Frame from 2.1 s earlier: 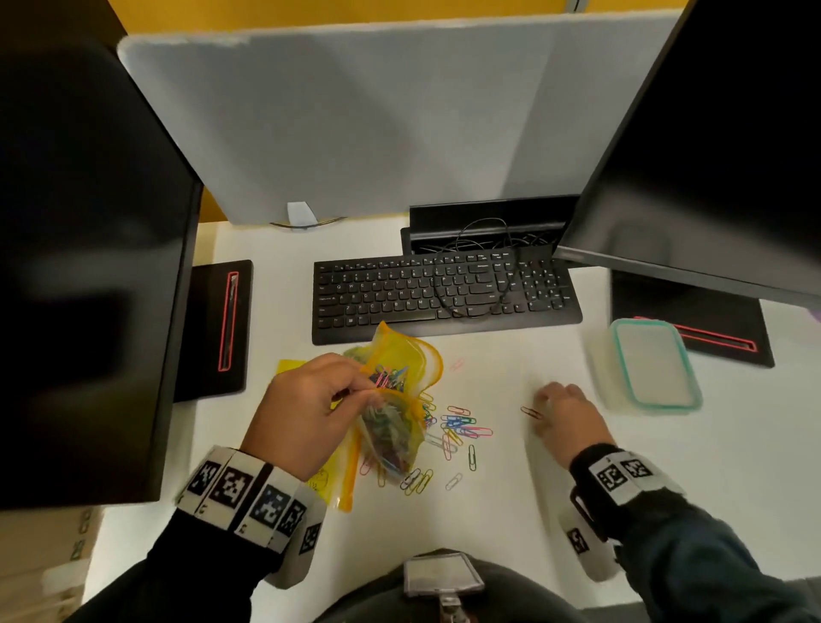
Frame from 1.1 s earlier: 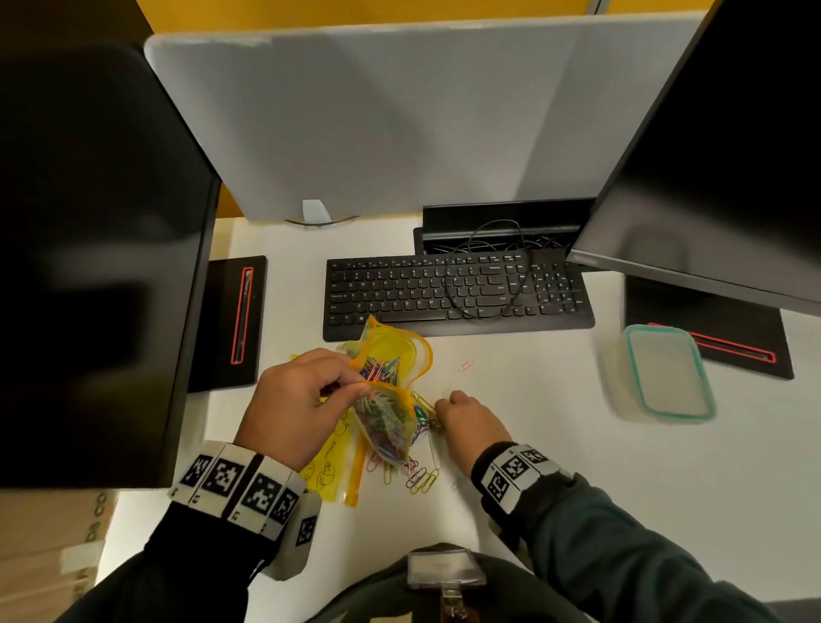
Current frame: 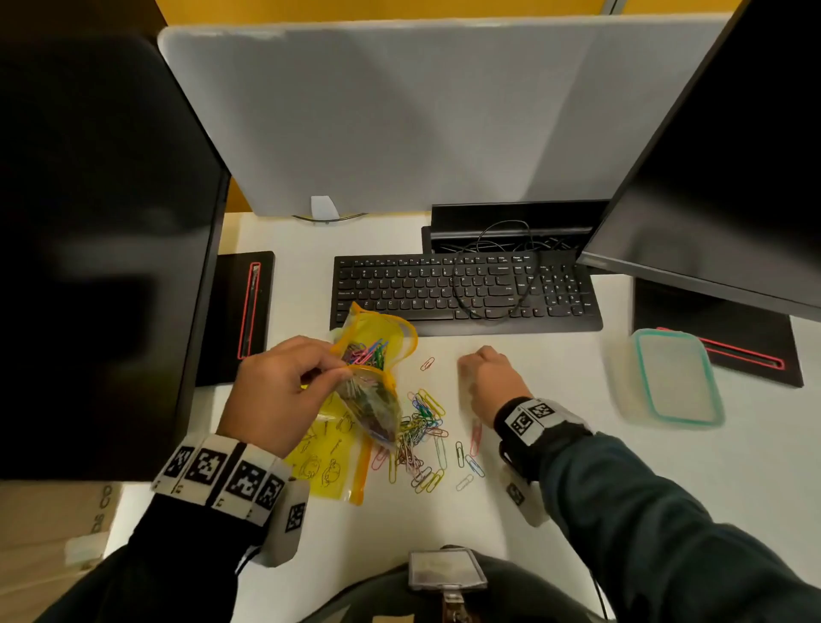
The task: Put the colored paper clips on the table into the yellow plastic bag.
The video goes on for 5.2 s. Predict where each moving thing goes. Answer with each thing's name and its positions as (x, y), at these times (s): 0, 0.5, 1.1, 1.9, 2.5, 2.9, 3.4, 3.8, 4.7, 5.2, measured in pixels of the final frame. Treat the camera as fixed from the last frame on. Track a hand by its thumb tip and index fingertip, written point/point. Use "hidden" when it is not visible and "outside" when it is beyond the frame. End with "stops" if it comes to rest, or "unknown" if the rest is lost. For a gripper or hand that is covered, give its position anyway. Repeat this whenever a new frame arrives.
yellow plastic zip bag: (372, 372) (341, 369) (319, 366) (350, 371) (363, 379) (372, 382) (397, 393) (388, 395) stops
bunch of colored paper clips: (423, 437) (403, 438) (408, 409) (424, 449) (456, 413) (452, 436) (465, 429) stops
left hand: (347, 375)/(347, 370) (315, 370)/(311, 368) (294, 365)/(290, 363) (326, 366)/(323, 366) (340, 374)/(338, 372) (350, 377)/(347, 376) (375, 389)/(375, 388) (372, 400)/(367, 402) (370, 392)/(385, 364) (371, 398)/(380, 361)
right hand: (483, 384)/(466, 365) (422, 413)/(392, 382) (371, 457)/(339, 409) (457, 455)/(432, 424) (451, 498)/(411, 455) (462, 396)/(418, 360) (506, 430)/(467, 383) (504, 436)/(464, 392) (449, 363)/(447, 363) (501, 438)/(508, 383)

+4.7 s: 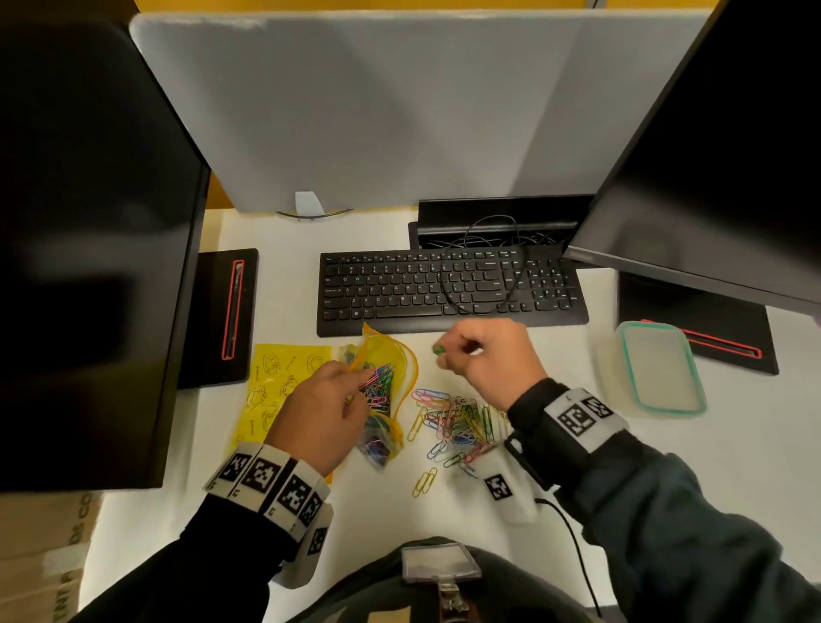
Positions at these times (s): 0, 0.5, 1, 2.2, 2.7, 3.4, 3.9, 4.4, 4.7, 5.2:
bunch of colored paper clips: (454, 426) (454, 426) (442, 419) (440, 425) (440, 420) (444, 411) (425, 410) (408, 421) stops
right hand: (439, 359)/(437, 359) (491, 432)/(498, 377) (471, 401)/(466, 391) (477, 410)/(477, 396) (461, 448)/(447, 443) (469, 468)/(464, 371) (456, 397)/(446, 393) (442, 367)/(437, 370) (360, 369)/(358, 358) (405, 411)/(366, 403)

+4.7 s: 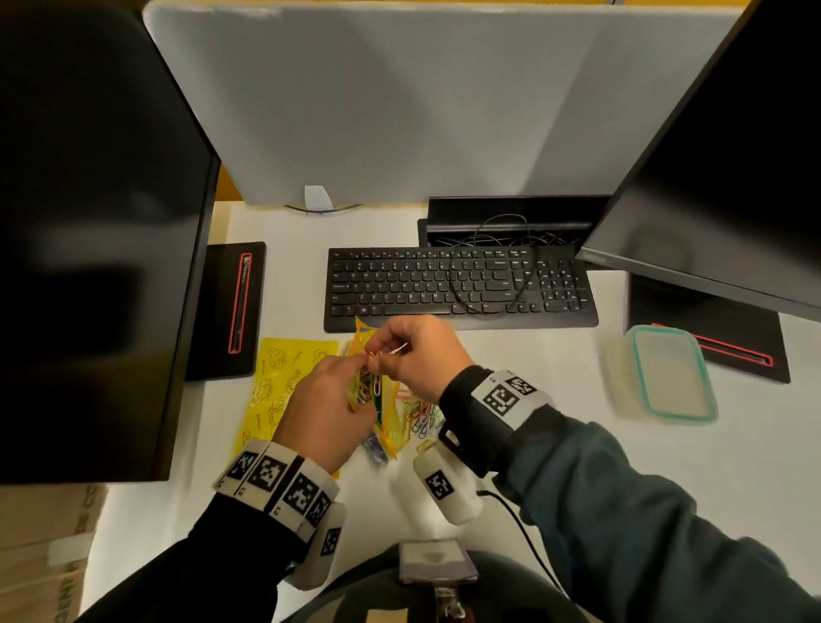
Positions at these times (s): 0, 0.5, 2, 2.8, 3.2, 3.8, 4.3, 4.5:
bunch of colored paper clips: (423, 419) (423, 419) (434, 410) (427, 407) (436, 408) (424, 402) (419, 395) (414, 395)
left hand: (367, 401)/(372, 351) (361, 392)/(377, 371) (334, 373)/(359, 352) (346, 403)/(354, 399) (369, 403)/(357, 396) (360, 402)/(346, 399) stops
right hand: (369, 367)/(367, 356) (413, 410)/(374, 401) (447, 400)/(432, 402) (392, 344)/(383, 342) (457, 444)/(462, 409) (444, 486)/(437, 452) (441, 402)/(426, 370) (442, 383)/(436, 379)

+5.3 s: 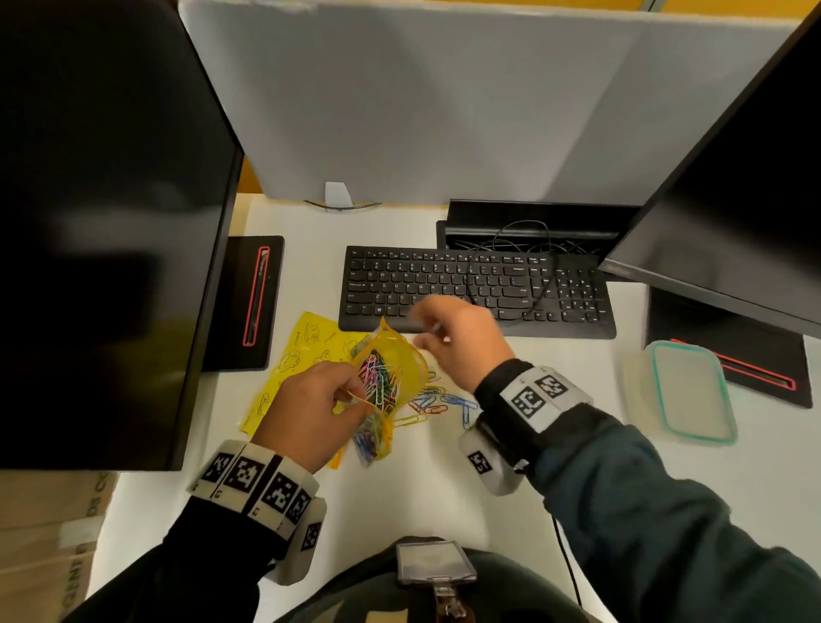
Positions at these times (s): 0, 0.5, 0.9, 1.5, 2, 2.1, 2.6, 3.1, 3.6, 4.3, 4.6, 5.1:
yellow plastic zip bag: (382, 385) (370, 385) (366, 385) (369, 384) (369, 385) (368, 385) (373, 384) (378, 385) (372, 388) (377, 385) stops
bunch of colored paper clips: (434, 403) (434, 403) (422, 400) (413, 395) (458, 421) (461, 418) (454, 431) (442, 434) (442, 434) (440, 432) (440, 438) (451, 443)
left hand: (366, 406)/(366, 401) (347, 406)/(341, 400) (340, 404)/(334, 399) (342, 402)/(337, 397) (344, 403)/(338, 398) (345, 403)/(339, 398) (349, 405)/(347, 400) (362, 379)/(362, 381) (367, 395)/(369, 347) (374, 392)/(367, 348) (374, 398)/(369, 352) (376, 403)/(376, 354)
right hand: (417, 337)/(408, 315) (457, 389)/(447, 365) (416, 444)/(401, 403) (419, 397)/(401, 357) (467, 398)/(442, 365) (475, 381)/(462, 345) (473, 429)/(451, 406) (475, 406)/(466, 406) (380, 359)/(367, 342) (457, 441)/(428, 396) (456, 445)/(419, 432) (473, 430)/(446, 420)

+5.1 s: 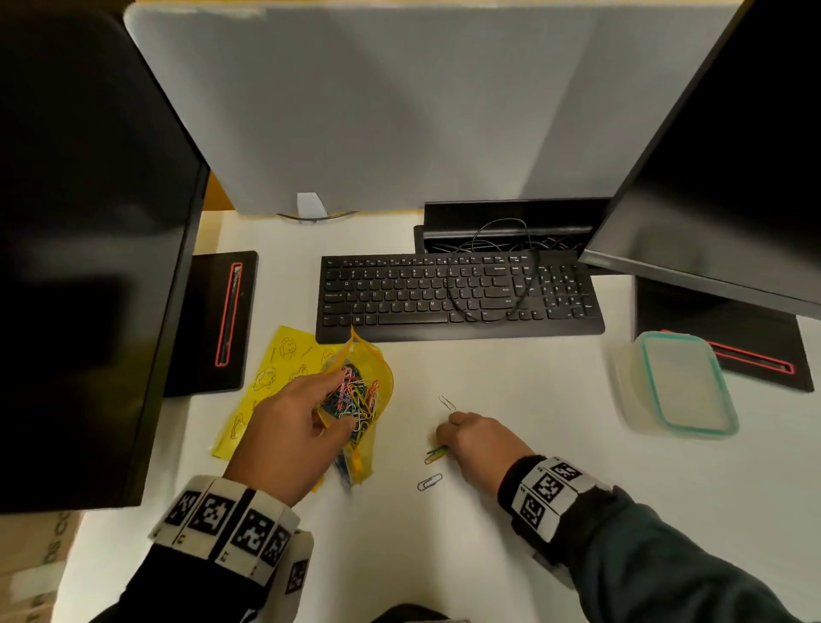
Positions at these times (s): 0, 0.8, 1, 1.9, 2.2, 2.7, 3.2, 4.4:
bunch of colored paper clips: (437, 455) (450, 445) (450, 445) (438, 470) (437, 469) (431, 483) (431, 483) (423, 469)
left hand: (350, 417)/(349, 364) (347, 423)/(346, 364) (356, 419)/(356, 362) (366, 429)/(366, 369) (365, 432)/(364, 371) (357, 426)/(353, 367) (364, 424)/(357, 368) (368, 417)/(356, 363)
right hand: (460, 439)/(433, 431) (442, 366)/(433, 340) (482, 402)/(462, 385) (466, 453)/(435, 446) (467, 445)/(442, 435) (457, 418)/(441, 426) (402, 380)/(382, 363) (450, 525)/(423, 496)

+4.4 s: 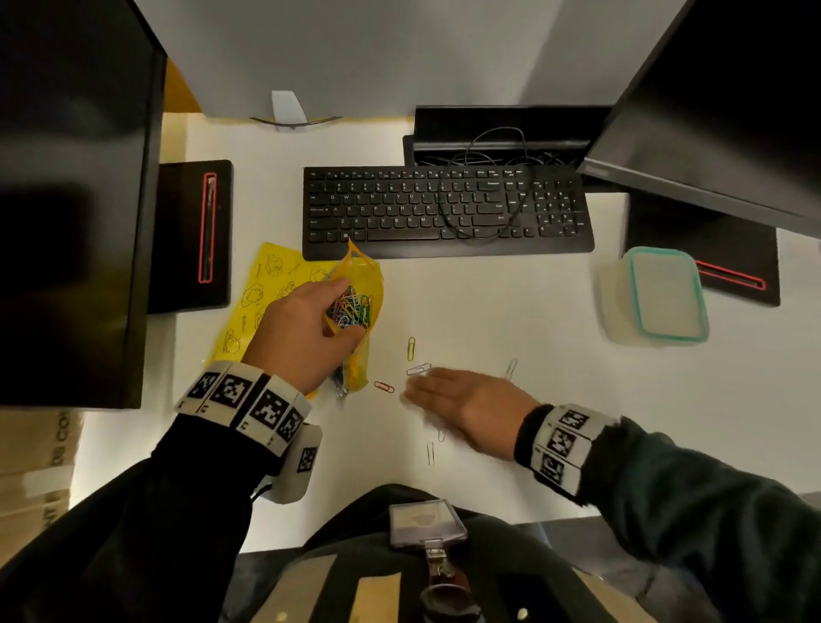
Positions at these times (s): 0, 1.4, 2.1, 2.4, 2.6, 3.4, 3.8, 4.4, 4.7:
bunch of colored paper clips: (417, 374) (417, 353) (415, 351) (414, 350) (406, 352) (406, 347) (415, 364) (405, 363) (403, 368)
right hand: (440, 424)/(415, 401) (440, 420)/(430, 365) (450, 341)/(439, 328) (439, 346)/(411, 331) (428, 349)/(399, 338) (431, 336)/(414, 326) (450, 343)/(437, 334) (431, 346)/(417, 341) (428, 370)/(411, 366)

